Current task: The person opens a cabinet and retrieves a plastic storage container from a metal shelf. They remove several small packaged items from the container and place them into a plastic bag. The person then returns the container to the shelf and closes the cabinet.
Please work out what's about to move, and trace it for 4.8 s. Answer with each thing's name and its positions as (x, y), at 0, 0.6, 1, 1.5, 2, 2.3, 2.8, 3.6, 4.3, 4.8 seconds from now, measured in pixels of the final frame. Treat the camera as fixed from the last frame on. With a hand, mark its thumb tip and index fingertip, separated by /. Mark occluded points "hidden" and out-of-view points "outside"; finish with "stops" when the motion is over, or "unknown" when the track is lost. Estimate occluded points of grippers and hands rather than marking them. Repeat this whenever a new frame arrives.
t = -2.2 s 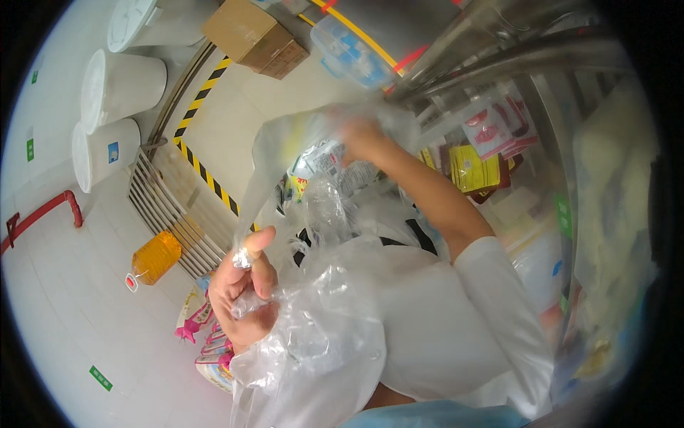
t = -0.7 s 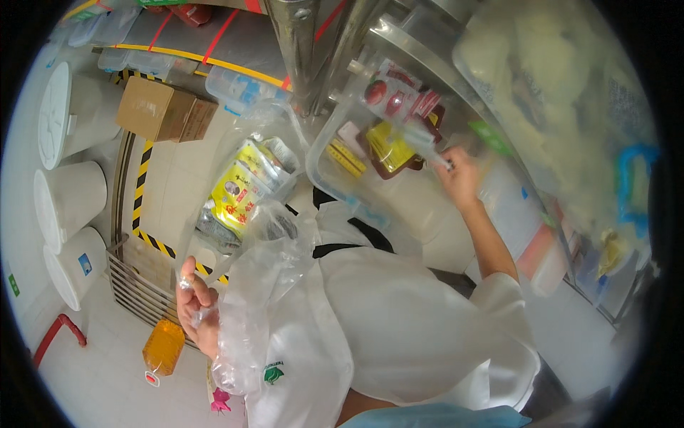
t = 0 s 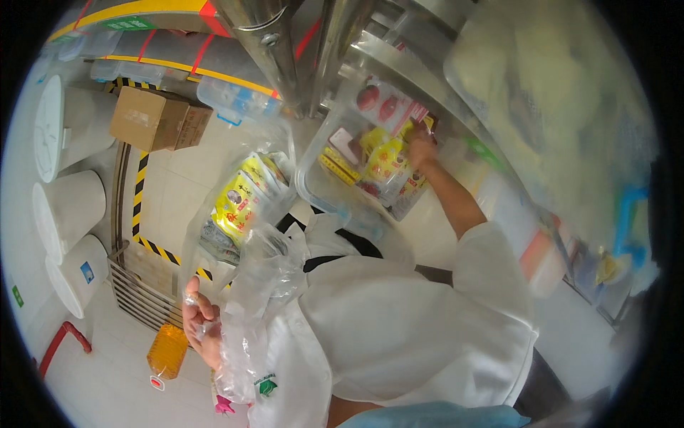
clear plastic bag: (244, 219) (243, 227) (245, 227) (246, 228) (247, 232) (244, 237) (236, 249) (227, 283) (219, 313) (226, 308)
dark red packet with yellow label: (379, 141) (379, 141) (371, 146) (389, 141) (422, 129) (412, 118) stops
left hand: (217, 316)/(193, 283) (223, 326)/(199, 291) (229, 331)/(207, 292) (227, 324)/(207, 282) (228, 319)/(212, 275) (231, 322)/(214, 281) (243, 339)/(211, 281) (251, 373)/(217, 315) (257, 384)/(216, 325) (254, 382)/(217, 328)
right hand: (403, 153)/(412, 137) (403, 133)/(410, 116) (410, 142)/(415, 122) (413, 136)/(411, 128) (436, 155)/(434, 139) (408, 148)/(401, 121) (314, 198)/(305, 191) (276, 220)/(254, 194) (252, 220)/(247, 197) (253, 226)/(252, 198)

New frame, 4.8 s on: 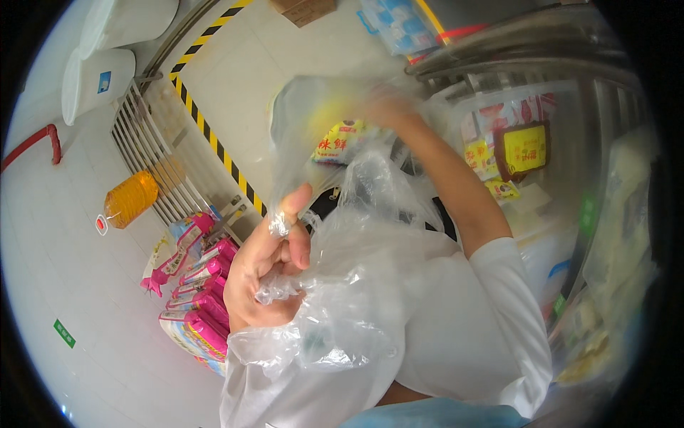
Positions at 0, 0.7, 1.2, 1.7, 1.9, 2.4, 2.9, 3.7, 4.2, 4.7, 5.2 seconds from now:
clear plastic bag: (333, 171) (352, 139) (394, 118) (405, 109) (389, 115) (391, 129) (394, 161) (406, 137) (433, 157) (421, 146) (390, 142)
bunch of yellow seasoning pouches: (337, 134) (332, 143) (534, 210) (492, 169) (500, 145) (515, 128) stops
bunch of yellow seasoning pouches: hidden hidden (432, 97) (444, 83) (423, 81) (414, 84) (366, 138) (510, 180) (534, 172) stops
bunch of yellow seasoning pouches: hidden hidden hidden hidden hidden hidden hidden hidden hidden (361, 120) (523, 177)
left hand: (296, 295)/(290, 190) (266, 222)/(250, 156) (310, 214)/(289, 115) (332, 207)/(298, 106) (326, 212)/(284, 119) (321, 306)/(307, 149) (314, 318)/(331, 167) (348, 254)/(325, 109) (338, 338)/(392, 194) (303, 317)/(340, 174) (304, 214)/(278, 126)
right hand: (349, 120)/(362, 97) (364, 163)/(364, 140) (536, 241)/(549, 234) (506, 183)/(518, 161) (506, 150)/(515, 130) (364, 75)/(358, 64) (390, 126)/(380, 119) (526, 179)/(536, 157) (376, 66)/(368, 63) (376, 114)/(373, 110) (520, 216)/(532, 211)

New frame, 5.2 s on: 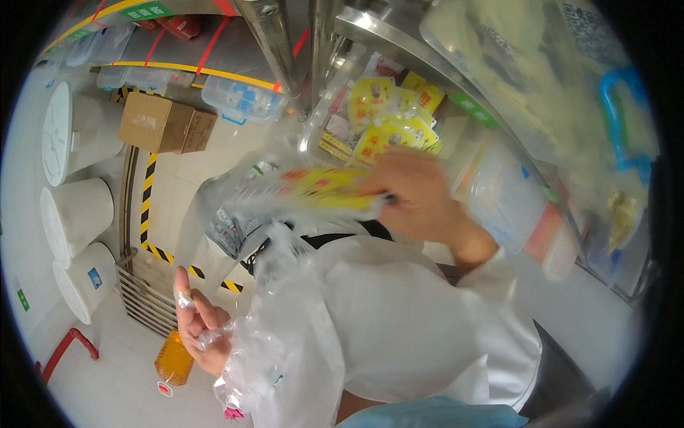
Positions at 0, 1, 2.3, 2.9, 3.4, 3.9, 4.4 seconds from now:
clear plastic bag: (246, 235) (251, 251) (257, 242) (254, 255) (254, 249) (242, 285) (250, 273)
bunch of yellow seasoning pouches: (315, 190) (399, 167) hidden hidden hidden hidden hidden
yellow seasoning pouch: hidden (259, 217) (382, 178) (382, 178) (382, 178) hidden hidden
yellow seasoning pouch: hidden hidden hidden (272, 206) (406, 146) (404, 153) (404, 153)
left hand: (219, 312)/(185, 274) (258, 366)/(201, 297) (252, 337)/(212, 269) (249, 359)/(195, 299) (238, 349)/(190, 280) (264, 381)/(209, 313) (264, 361)/(219, 287)
right hand: (369, 203)/(366, 193) (273, 196)/(261, 184) (368, 194)/(360, 185) (289, 220)/(281, 219) (431, 176)/(421, 174) (254, 199)/(231, 180) (304, 200)/(286, 181)

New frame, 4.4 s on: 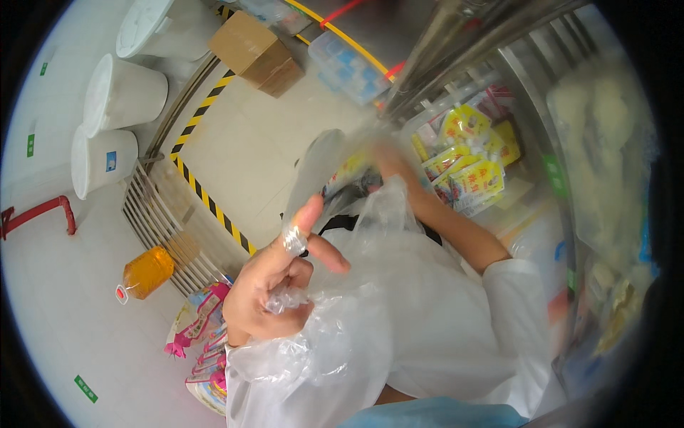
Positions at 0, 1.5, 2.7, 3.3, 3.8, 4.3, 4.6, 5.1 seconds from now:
clear plastic bag: (347, 203) (361, 180) (362, 183) (394, 185) (365, 186) (334, 167) (356, 175) (386, 192)
bunch of yellow seasoning pouches: (351, 177) (345, 154) (510, 162) (510, 162) (510, 162) (510, 162) hidden hidden
yellow seasoning pouch: hidden hidden hidden hidden (344, 169) (454, 157) (516, 173) (516, 173)
white and green spouted pouch: hidden hidden hidden hidden hidden hidden (370, 145) (408, 165)
left hand: (301, 307)/(303, 202) (299, 271)/(274, 176) (312, 260)/(281, 171) (337, 319)/(367, 215) (307, 298)/(300, 186) (298, 254)/(265, 152) (309, 279)/(277, 163) (329, 324)/(346, 234)
right hand: (375, 181)/(371, 154) (341, 176)/(344, 162) (429, 163)/(434, 144) (273, 184)/(276, 165) (335, 163)/(339, 162) (441, 178)/(443, 159) (498, 198)/(511, 186) (311, 205)/(302, 187)

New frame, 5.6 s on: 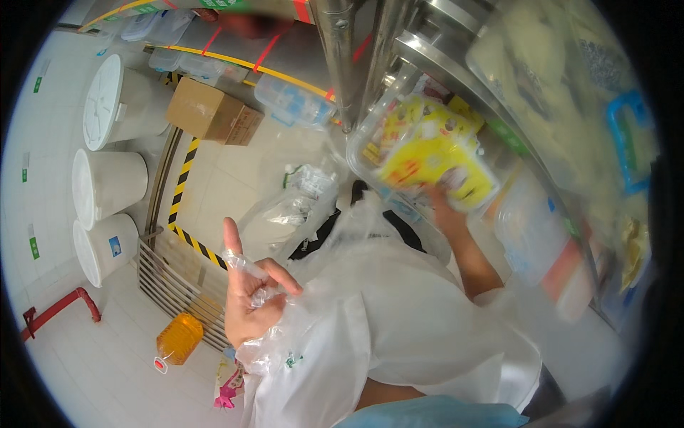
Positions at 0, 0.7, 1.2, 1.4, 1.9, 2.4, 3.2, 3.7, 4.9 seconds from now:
clear plastic bag: (297, 214) (314, 225) (312, 233) (316, 222) (321, 228) (245, 260) (296, 217) (315, 182) (296, 149)
clear plastic storage container: (417, 148) (417, 148) (417, 148) (417, 148) (417, 148) (417, 148) (419, 157) (441, 137) (427, 141)
yellow seasoning pouch: (436, 166) (430, 120) (430, 120) (430, 120) (430, 120) (430, 120) (430, 120) hidden hidden
white and green spouted pouch: (308, 182) (302, 196) (299, 203) (317, 203) (313, 251) (353, 213) (449, 117) stops
left hand: (281, 302)/(228, 223) (294, 341)/(248, 288) (294, 313)/(233, 243) (291, 298)/(241, 222) (302, 265)/(302, 230) (270, 257)/(264, 241) (273, 242)/(269, 214) (293, 206)/(289, 182) (258, 183)/(267, 156)
right hand: (424, 186)/(424, 175) (305, 166)/(303, 156) (325, 212)/(325, 204) (352, 235)/(346, 222) (347, 261)/(336, 249) (421, 181)/(406, 176) (424, 217)/(404, 222) (444, 178)/(435, 179) (463, 168)/(460, 165)

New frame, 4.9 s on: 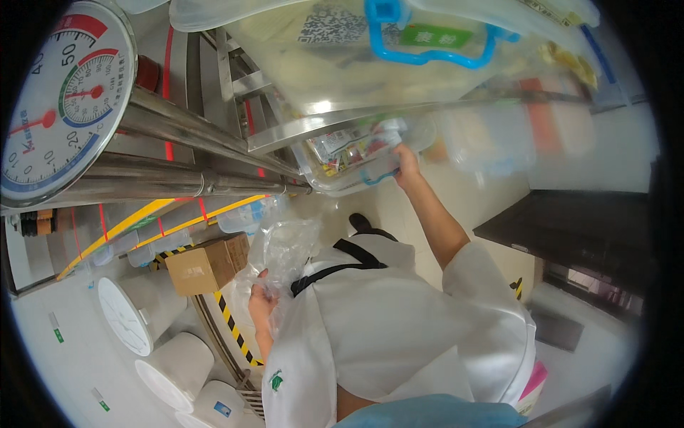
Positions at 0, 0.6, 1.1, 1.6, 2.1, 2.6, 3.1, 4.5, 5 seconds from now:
clear plastic bag: (278, 251) (279, 248) (281, 267) (279, 285) (274, 288) (290, 263) (319, 215) (284, 309) (285, 312)
clear plastic storage container: (353, 158) (358, 148) (358, 148) (358, 148) (358, 148) (358, 148) (364, 151) (358, 141) (359, 138)
translucent container lid: (487, 137) (487, 137) (490, 136) (356, 143) (351, 148) (357, 133) (360, 145) (348, 137) (347, 135)
left hand: (276, 294)/(265, 273) (277, 285)/(266, 262) (279, 300)/(268, 280) (282, 316)/(269, 296) (281, 319)/(264, 300) (278, 273)/(261, 253) (315, 172)/(306, 175) (263, 309)/(267, 305) (269, 315)/(273, 312)
right hand: (394, 147)/(391, 146) (469, 165)/(463, 171) (485, 159)/(485, 152) (347, 153)/(358, 143) (350, 164)/(353, 174) (424, 109)/(436, 116) (424, 117)/(433, 111) (391, 140)/(395, 148) (389, 145)/(394, 151)

